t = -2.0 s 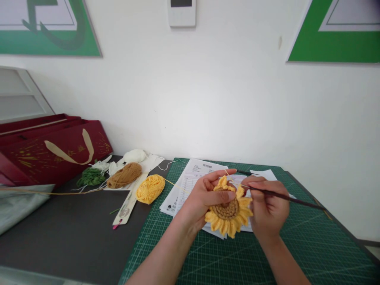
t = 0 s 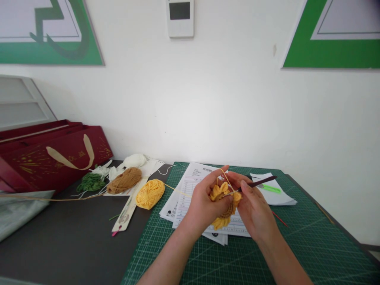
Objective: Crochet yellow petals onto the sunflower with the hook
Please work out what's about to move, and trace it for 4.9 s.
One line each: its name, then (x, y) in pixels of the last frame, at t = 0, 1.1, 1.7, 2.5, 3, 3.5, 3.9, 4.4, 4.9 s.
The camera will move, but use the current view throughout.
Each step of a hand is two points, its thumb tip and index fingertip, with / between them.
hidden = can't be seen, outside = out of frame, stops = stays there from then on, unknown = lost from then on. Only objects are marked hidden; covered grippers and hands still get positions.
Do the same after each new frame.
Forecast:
dark-handled crochet hook: (254, 184) (258, 188) (257, 188) (255, 187) (249, 183) (247, 183) (244, 184) (244, 184) (256, 192)
left hand: (236, 199)/(228, 168) (236, 203)/(230, 170) (235, 203)/(229, 170) (236, 202)/(226, 169) (239, 203)/(226, 170) (233, 196)/(222, 168) (231, 194)/(222, 167) (231, 196)/(223, 167) (231, 198)/(221, 163)
right hand: (242, 180)/(233, 174) (244, 181)/(235, 190) (244, 180)/(231, 179) (242, 182)/(232, 180) (242, 183)/(237, 187) (235, 185)/(237, 183) (234, 186)/(236, 183) (238, 184)/(238, 183) (237, 186)/(244, 188)

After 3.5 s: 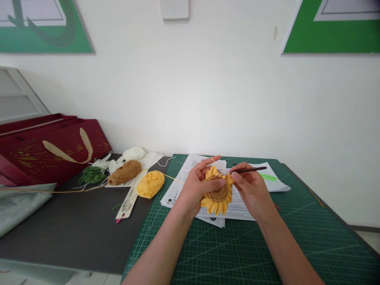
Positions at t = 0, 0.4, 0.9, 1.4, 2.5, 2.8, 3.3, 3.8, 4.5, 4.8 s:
dark-handled crochet hook: (242, 171) (240, 172) (240, 171) (251, 179) (265, 169) (273, 172) (272, 172) (273, 171) (257, 210) (255, 201)
left hand: (229, 183)/(219, 157) (227, 181)/(219, 157) (227, 183)/(220, 156) (227, 184)/(218, 153) (227, 186)/(228, 164) (227, 186)/(228, 164) (228, 188)/(229, 164) (227, 188)/(230, 165) (231, 187)/(227, 164) (226, 179)/(221, 158)
right hand: (231, 173)/(233, 171) (230, 174)/(232, 171) (234, 172)/(234, 171) (233, 174)/(239, 176) (254, 174)/(254, 173) (255, 178)/(257, 176) (254, 177)/(255, 174) (257, 179)/(256, 176) (237, 189)/(233, 195) (235, 186)/(238, 190)

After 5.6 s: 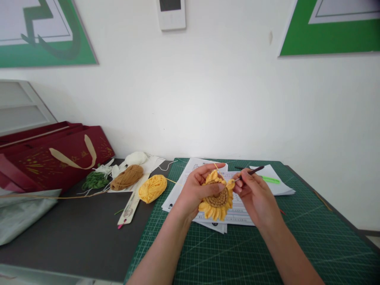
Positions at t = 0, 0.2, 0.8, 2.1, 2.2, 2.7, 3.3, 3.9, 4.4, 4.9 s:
crocheted sunflower: (216, 197) (216, 195) (226, 203) (223, 198) (223, 195) (225, 196) outside hidden hidden hidden
dark-handled crochet hook: (248, 174) (246, 179) (266, 193) (250, 175) (250, 175) (252, 176) outside hidden hidden hidden
left hand: (228, 187)/(224, 166) (226, 184)/(221, 162) (230, 188)/(232, 167) (229, 188)/(223, 161) (229, 187)/(221, 158) (215, 179)/(214, 148) unknown
right hand: (242, 170)/(242, 183) (236, 175)/(241, 184) (245, 185)/(246, 186) (240, 174)/(240, 176) (240, 173)/(241, 175) (239, 177)/(237, 179) outside unknown

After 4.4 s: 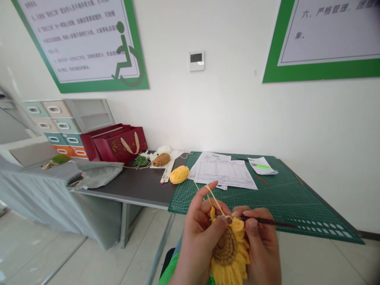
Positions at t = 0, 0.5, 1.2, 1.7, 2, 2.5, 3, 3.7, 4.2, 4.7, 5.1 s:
crocheted sunflower: (229, 249) (230, 248) (225, 246) (231, 246) (229, 242) (231, 250) (226, 251) (227, 249) (230, 249) (228, 241) (228, 248)
dark-handled crochet hook: (261, 221) (256, 220) (247, 212) (258, 215) (269, 246) (254, 214) (267, 212) (277, 263) (258, 253) (270, 253) (260, 213)
left hand: (231, 215)/(215, 183) (249, 233)/(218, 182) (239, 227)/(225, 186) (238, 226)/(221, 185) (240, 224)/(221, 186) (238, 225)/(227, 194) (236, 221)/(228, 198) (237, 219)/(227, 196) (239, 228)/(227, 197) (235, 220)/(223, 189) (242, 227)/(232, 197)
right hand: (251, 221)/(248, 220) (253, 222)/(248, 223) (243, 209)/(241, 219) (241, 214)/(243, 215) (241, 224)/(244, 222) (254, 215)/(249, 218) (263, 217)/(258, 218) (256, 245)/(250, 247) (250, 239)/(247, 246) (254, 235)/(249, 237) (255, 213)/(254, 221)

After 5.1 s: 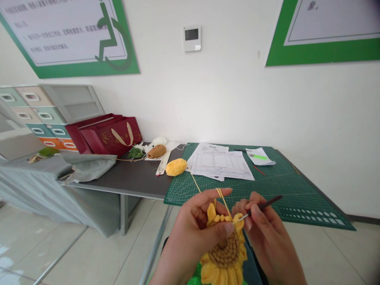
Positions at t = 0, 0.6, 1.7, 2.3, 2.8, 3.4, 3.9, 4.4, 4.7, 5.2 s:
crocheted sunflower: (224, 248) (230, 250) (226, 246) (227, 250) (228, 257) (228, 265) (228, 268) (225, 266) (225, 263) (228, 259)
dark-handled crochet hook: (258, 208) (283, 231) (269, 226) (263, 217) (268, 217) (267, 214) (271, 217) (262, 213) (257, 213) (262, 215)
left hand: (240, 225)/(230, 192) (245, 233)/(233, 192) (247, 225)/(225, 182) (247, 235)/(230, 185) (249, 249)/(234, 190) (249, 269)/(250, 214) (250, 277)/(255, 221) (249, 273)/(255, 228) (249, 262)/(251, 218) (248, 254)/(246, 209)
right hand: (253, 208)/(252, 216) (260, 226)/(261, 225) (250, 221)/(251, 223) (257, 219)/(252, 220) (265, 218)/(258, 222) (264, 212)/(259, 221) (270, 217)/(262, 226) (259, 210)/(253, 217) (255, 206)/(251, 213) (254, 209)/(254, 225)

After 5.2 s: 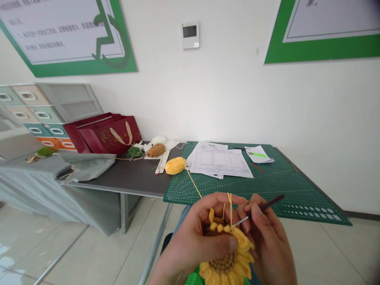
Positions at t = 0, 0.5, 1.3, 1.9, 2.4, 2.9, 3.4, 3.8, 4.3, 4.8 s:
crocheted sunflower: (225, 254) (223, 252) (226, 249) (229, 244) (230, 241) (230, 242) (229, 244) (228, 244) (230, 243) (228, 241)
dark-handled crochet hook: (259, 211) (261, 212) (248, 207) (260, 212) (257, 203) (253, 203) (258, 201) (273, 204) (305, 238) (270, 256)
left hand: (245, 248)/(243, 205) (245, 231)/(236, 198) (243, 226)/(238, 198) (238, 226)/(222, 179) (237, 223)/(224, 186) (234, 225)/(222, 184) (234, 225)/(223, 188) (232, 224)/(224, 192) (236, 223)/(225, 190) (232, 221)/(220, 187)
right hand: (252, 205)/(251, 220) (257, 209)/(254, 219) (246, 201)/(247, 222) (245, 214)/(245, 214) (250, 202)/(247, 206) (249, 201)/(246, 205) (255, 200)/(250, 205) (264, 207)/(258, 210) (261, 228)/(256, 226) (254, 233)/(245, 239)

